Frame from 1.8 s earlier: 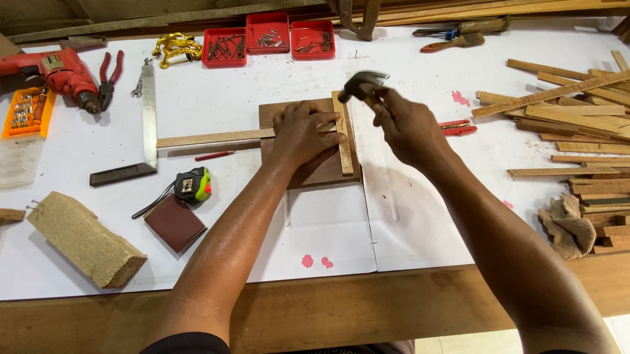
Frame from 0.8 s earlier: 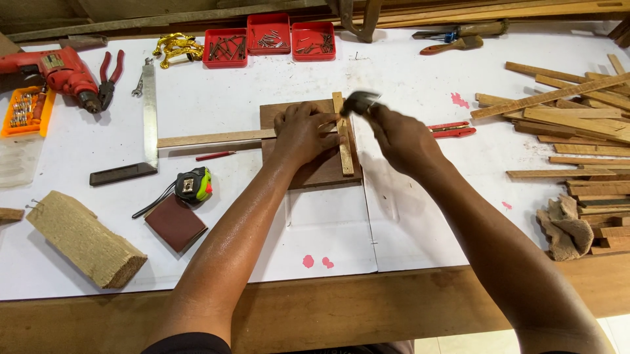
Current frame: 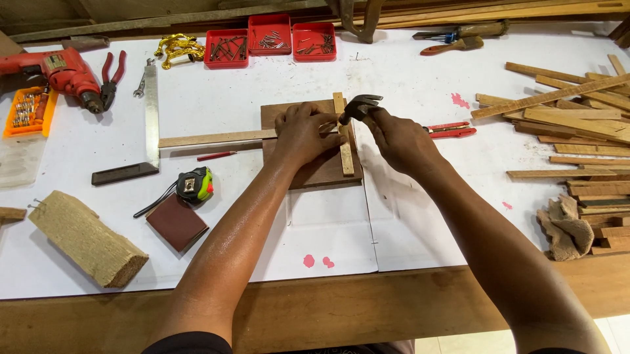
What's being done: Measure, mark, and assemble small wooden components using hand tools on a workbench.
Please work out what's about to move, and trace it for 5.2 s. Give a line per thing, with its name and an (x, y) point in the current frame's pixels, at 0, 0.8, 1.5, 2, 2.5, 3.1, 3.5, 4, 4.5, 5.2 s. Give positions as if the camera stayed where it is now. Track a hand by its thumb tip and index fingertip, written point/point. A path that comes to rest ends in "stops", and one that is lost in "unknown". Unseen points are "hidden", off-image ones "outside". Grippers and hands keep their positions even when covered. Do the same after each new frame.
claw hammer with wooden handle: (375, 121) (376, 119) (388, 126) (473, 171) (471, 182) stops
T-shaped wooden strip assembly: (257, 136) (257, 136) (259, 134) (259, 137) (259, 137) (249, 140) (264, 146) (276, 132) (268, 132) (290, 137)
left hand: (346, 144)/(336, 122) (345, 144)/(337, 121) (347, 143)/(339, 120) (417, 170)/(424, 148) (378, 148)/(379, 129) (310, 138)/(303, 133) (325, 134)/(320, 125) (337, 134)/(332, 126) (327, 140)/(322, 123) (312, 132)/(310, 128)
right hand: (369, 122)/(375, 123) (374, 122)/(381, 120) (378, 125)/(383, 117) (439, 164)/(445, 150) (386, 147)/(392, 135) (333, 151)/(353, 138) (350, 142)/(370, 130) (359, 144)/(381, 137) (343, 145)/(360, 129) (316, 156)/(326, 139)

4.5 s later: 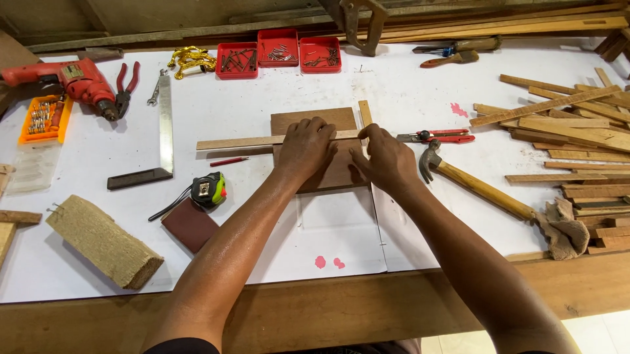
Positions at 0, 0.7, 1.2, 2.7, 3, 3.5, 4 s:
T-shaped wooden strip assembly: (280, 140) (299, 144) (333, 130) (315, 123) stops
left hand: (336, 148)/(332, 131) (321, 140)/(319, 136) (351, 124)/(351, 120) (406, 161)/(407, 143) (483, 181)/(489, 164) (556, 153)/(556, 138) (550, 130)/(547, 121)
right hand: (352, 152)/(368, 137) (326, 162)/(336, 147) (348, 152)/(360, 124) (402, 180)/(417, 146) (487, 194)/(505, 166) (571, 161)/(592, 139) (574, 138)/(582, 129)

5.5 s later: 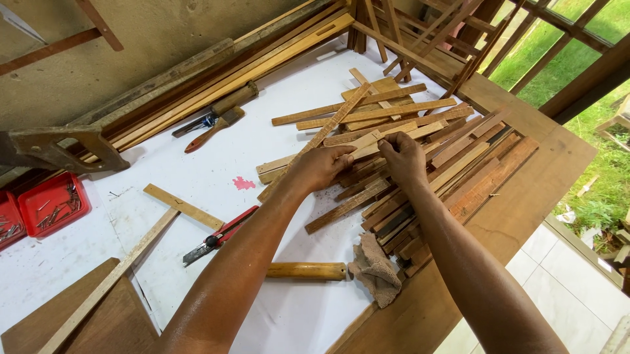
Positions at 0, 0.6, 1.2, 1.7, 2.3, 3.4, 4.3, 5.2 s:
short pale wooden strip: hidden hidden hidden hidden (359, 149) (345, 155) (351, 152) (343, 164)
light wooden slat: (358, 143) (358, 143) (358, 143) (353, 142) (350, 133) (344, 132) stops
left hand: (353, 157)/(353, 150) (344, 142)/(341, 135) (345, 153)/(342, 152) (340, 168)/(334, 152) (335, 149)/(331, 141) (334, 158)/(335, 157) (326, 155)/(327, 152) (331, 179)/(331, 171)
right hand: (381, 143)/(384, 147) (375, 149)/(380, 155) (364, 157)/(367, 148) (368, 159)/(367, 144) (364, 161)/(373, 132) (365, 154)/(374, 130) (380, 146)/(379, 125) (359, 154)/(359, 142)

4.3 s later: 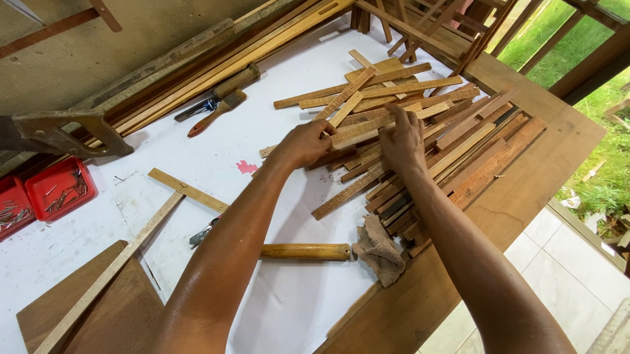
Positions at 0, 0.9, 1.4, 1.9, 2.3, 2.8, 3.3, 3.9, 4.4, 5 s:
short pale wooden strip: (356, 138) (348, 151) (260, 223) outside outside outside outside outside outside outside
left hand: (331, 141)/(332, 137) (335, 165)/(336, 156) (230, 250)/(234, 237) outside outside outside outside outside outside outside
right hand: (387, 131)/(386, 109) (365, 140)/(364, 127) (294, 190)/(289, 177) (158, 322)/(149, 305) (139, 346)/(138, 330) outside outside outside outside outside

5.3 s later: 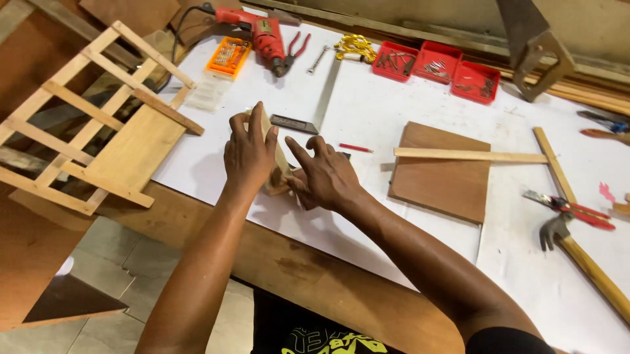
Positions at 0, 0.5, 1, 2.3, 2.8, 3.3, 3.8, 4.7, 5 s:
folded maroon sandpaper: (306, 202) (306, 202) (312, 164) (255, 129) (255, 130) (267, 171) (262, 148) (249, 104) (257, 130)
left hand: (276, 130)/(258, 102) (331, 157)/(330, 138) (321, 140)/(310, 148) (244, 141)/(247, 124) (243, 140)/(248, 126) (257, 190)/(260, 169) (252, 167)/(254, 149) (240, 120)/(243, 108) (247, 147)/(250, 128)
right hand: (284, 181)/(291, 139) (343, 190)/(343, 158) (324, 182)/(319, 169) (260, 132)/(249, 125) (266, 132)/(251, 126) (284, 174)/(263, 170) (278, 146)/(262, 144) (256, 110)/(241, 108) (267, 136)/(252, 126)

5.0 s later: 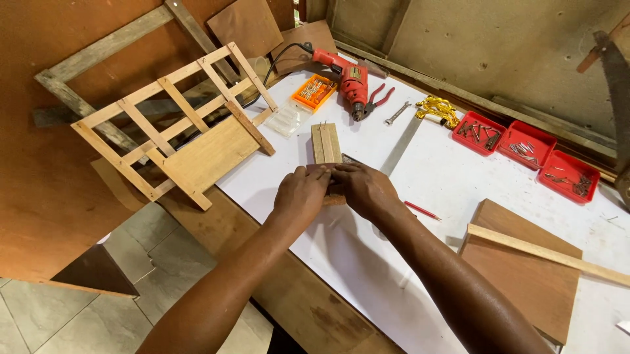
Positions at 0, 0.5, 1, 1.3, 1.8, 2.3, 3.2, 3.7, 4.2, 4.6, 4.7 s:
folded maroon sandpaper: (331, 177) (331, 179) (329, 137) (327, 133) (331, 153) (334, 186) (332, 134) (330, 135) (333, 172) (336, 191) (337, 189)
left hand: (315, 190)/(323, 172) (314, 195)/(318, 183) (315, 145)/(319, 139) (313, 144)/(316, 136) (315, 165)/(319, 154) (317, 200)/(322, 186) (316, 145)/(320, 140) (315, 147)/(318, 141) (318, 184)/(321, 172) (317, 205)/(321, 193) (317, 205)/(318, 195)
right hand: (339, 185)/(328, 172) (346, 186)/(329, 181) (330, 146)/(325, 140) (331, 142)/(327, 136) (335, 160)/(326, 153) (350, 191)/(332, 183) (334, 144)/(328, 138) (333, 144)/(327, 137) (336, 182)/(331, 176) (353, 196)/(332, 189) (354, 193)/(333, 190)

